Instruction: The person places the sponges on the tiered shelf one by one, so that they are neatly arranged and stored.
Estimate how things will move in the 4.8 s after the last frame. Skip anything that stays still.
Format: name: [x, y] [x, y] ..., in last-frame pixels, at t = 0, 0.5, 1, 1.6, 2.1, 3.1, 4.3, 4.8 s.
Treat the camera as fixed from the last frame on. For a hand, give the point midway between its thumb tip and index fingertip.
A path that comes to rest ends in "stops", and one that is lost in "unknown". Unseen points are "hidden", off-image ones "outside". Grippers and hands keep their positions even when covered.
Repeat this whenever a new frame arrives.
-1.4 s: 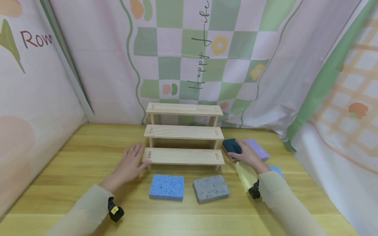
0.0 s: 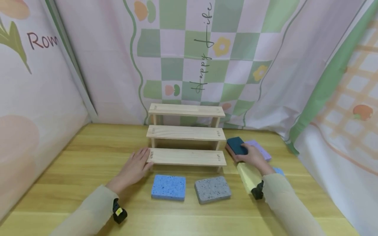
pink sponge with dark green scouring pad: [237, 148] [243, 139] [244, 125] [237, 111] [222, 107] [194, 105] [176, 110] [175, 109]
right hand: [246, 150] [252, 141] [254, 127] [248, 114] [233, 110] [205, 108] [187, 112] [187, 110]

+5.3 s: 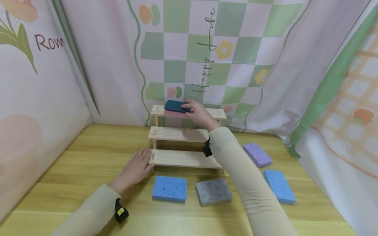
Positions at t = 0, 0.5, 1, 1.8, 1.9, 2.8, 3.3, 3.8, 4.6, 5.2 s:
right hand: [190, 110] [192, 109] [192, 109] [192, 109] [192, 109] [198, 106] [211, 108] [224, 114] [250, 123] [265, 132]

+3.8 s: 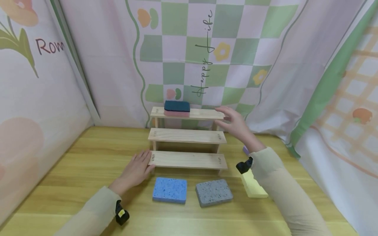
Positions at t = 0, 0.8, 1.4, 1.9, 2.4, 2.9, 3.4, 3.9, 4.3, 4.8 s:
purple sponge: [246, 151] [246, 151] [246, 151] [246, 151] [246, 151] [258, 155] stops
right hand: [223, 115] [249, 123] [264, 132] [269, 142] [268, 150] [267, 157] [266, 160] [267, 162] [268, 163] [270, 161]

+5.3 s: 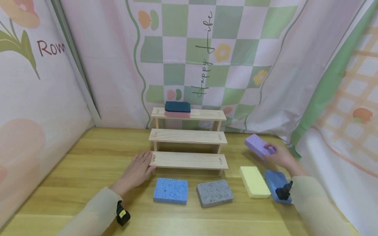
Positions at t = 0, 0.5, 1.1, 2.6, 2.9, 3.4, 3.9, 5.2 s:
purple sponge: [260, 147] [256, 136] [249, 124] [218, 116] [215, 115] [211, 114] [209, 113] [208, 111]
right hand: [272, 151] [268, 141] [262, 130] [233, 121] [229, 120] [225, 118] [224, 114] [222, 112]

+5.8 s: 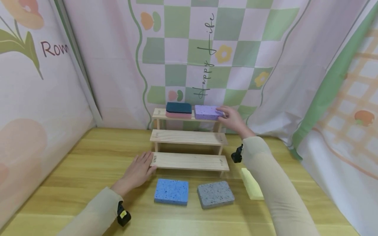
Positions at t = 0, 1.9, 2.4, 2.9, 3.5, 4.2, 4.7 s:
right hand: [225, 113] [247, 148] [252, 161] [255, 171] [258, 179] [257, 186] [259, 184]

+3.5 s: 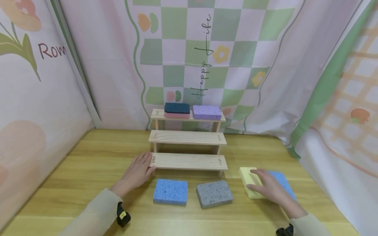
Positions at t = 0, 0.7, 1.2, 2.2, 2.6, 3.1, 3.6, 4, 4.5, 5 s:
yellow sponge: [253, 182] [253, 182] [253, 181] [254, 161] [250, 152] [236, 146] [223, 144] [213, 144] [202, 142] [192, 140]
right hand: [256, 178] [256, 185] [258, 183] [263, 166] [260, 158] [247, 153] [237, 150] [226, 150] [215, 148] [205, 144]

